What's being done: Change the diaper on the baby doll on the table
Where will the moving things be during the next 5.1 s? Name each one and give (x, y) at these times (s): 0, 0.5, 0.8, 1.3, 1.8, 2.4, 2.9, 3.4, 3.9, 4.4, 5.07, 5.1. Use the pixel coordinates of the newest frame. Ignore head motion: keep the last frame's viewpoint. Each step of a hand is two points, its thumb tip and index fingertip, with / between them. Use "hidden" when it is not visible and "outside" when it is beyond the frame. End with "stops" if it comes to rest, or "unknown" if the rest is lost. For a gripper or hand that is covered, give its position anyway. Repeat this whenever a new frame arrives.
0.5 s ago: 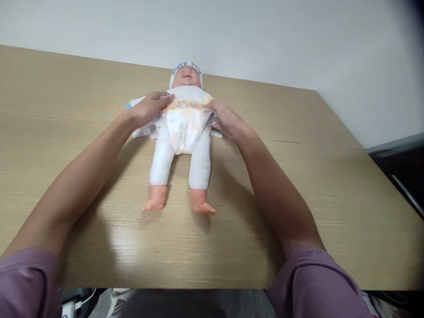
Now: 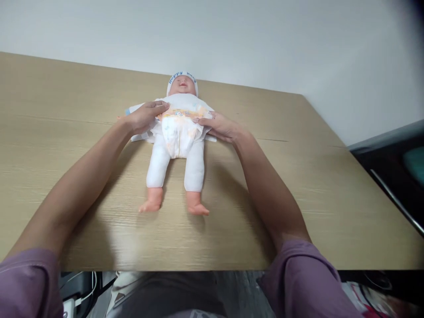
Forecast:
white disposable diaper: (179, 131) (177, 146) (178, 144) (178, 155) (178, 152) (176, 157) (177, 151) (175, 152) (172, 155) (177, 155) (173, 153) (173, 153)
left hand: (173, 105)/(168, 115) (167, 117)/(157, 129) (170, 113)/(157, 127) (211, 136)/(203, 128) (204, 154)/(204, 133) (202, 153)/(204, 125) (161, 133)/(152, 138) (146, 141)/(138, 143) (145, 134)/(132, 141) (166, 118)/(160, 126) (171, 173)/(169, 169) (171, 178)/(169, 174)
right hand: (190, 123)/(189, 117) (208, 147)/(214, 139) (216, 154)/(217, 150) (209, 154)/(217, 156) (214, 135)/(222, 147) (201, 160)/(193, 138) (201, 158)/(193, 136) (190, 153)/(181, 136) (154, 147)/(153, 123) (163, 128)/(156, 113) (185, 157)/(176, 158) (184, 167)/(177, 169)

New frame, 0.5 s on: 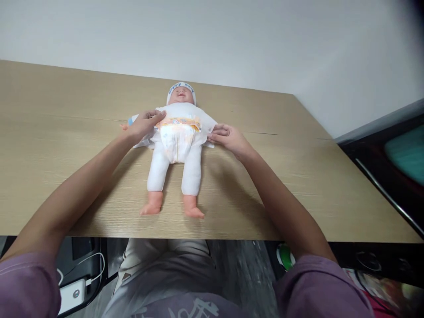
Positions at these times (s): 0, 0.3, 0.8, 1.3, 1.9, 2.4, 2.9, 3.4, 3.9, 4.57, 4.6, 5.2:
white disposable diaper: (178, 137) (178, 136) (178, 146) (178, 142) (177, 145) (177, 141) (176, 141) (173, 144) (177, 145) (174, 139) (174, 139) (179, 142)
left hand: (169, 112)/(160, 123) (171, 108)/(160, 121) (206, 126)/(199, 121) (201, 144)/(200, 126) (199, 142)/(201, 119) (163, 125)/(156, 131) (151, 134)/(143, 136) (150, 126)/(139, 133) (167, 112)/(163, 120) (172, 156)/(170, 153) (172, 160)/(171, 158) (181, 164)/(165, 162)
right hand: (204, 137)/(209, 131) (212, 145)/(213, 143) (206, 146)/(213, 148) (208, 126)/(216, 137) (197, 146)/(191, 129) (198, 145)/(190, 127) (188, 139)/(180, 125) (158, 137)/(157, 118) (165, 121)/(159, 109) (183, 141)/(176, 143) (183, 150)/(177, 152) (182, 164)/(186, 164)

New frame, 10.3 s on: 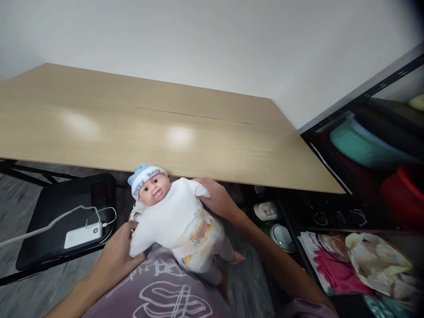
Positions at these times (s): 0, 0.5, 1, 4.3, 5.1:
baby doll in white outfit: (184, 225) (180, 226) (182, 226) (171, 226) (169, 231)
white disposable diaper: (199, 242) (192, 226) (194, 226) (177, 184) (159, 180)
left hand: (140, 248)/(139, 232) (143, 241)/(137, 233) (189, 215)/(192, 212) (205, 248)/(204, 234) (129, 229)/(129, 228)
right hand: (199, 193)/(190, 185) (193, 198)/(189, 201) (193, 203)/(192, 207) (193, 187)/(195, 184) (168, 196)/(170, 190)

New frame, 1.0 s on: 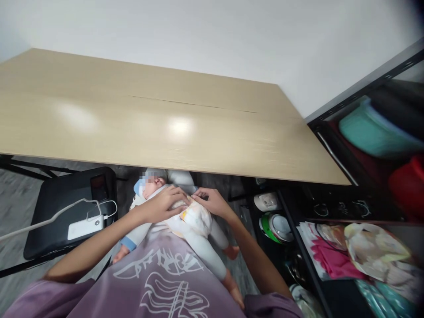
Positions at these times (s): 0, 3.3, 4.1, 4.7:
baby doll in white outfit: (180, 219) (170, 221) (168, 225) (182, 221)
white disposable diaper: (193, 219) (176, 177) (157, 174) (157, 174)
left hand: (188, 209)/(191, 205) (203, 240)/(203, 227) (128, 222)/(129, 221) (137, 211)/(131, 193)
right hand: (192, 196)/(192, 200) (193, 179)/(194, 176) (166, 190)/(169, 183) (211, 189)/(213, 174)

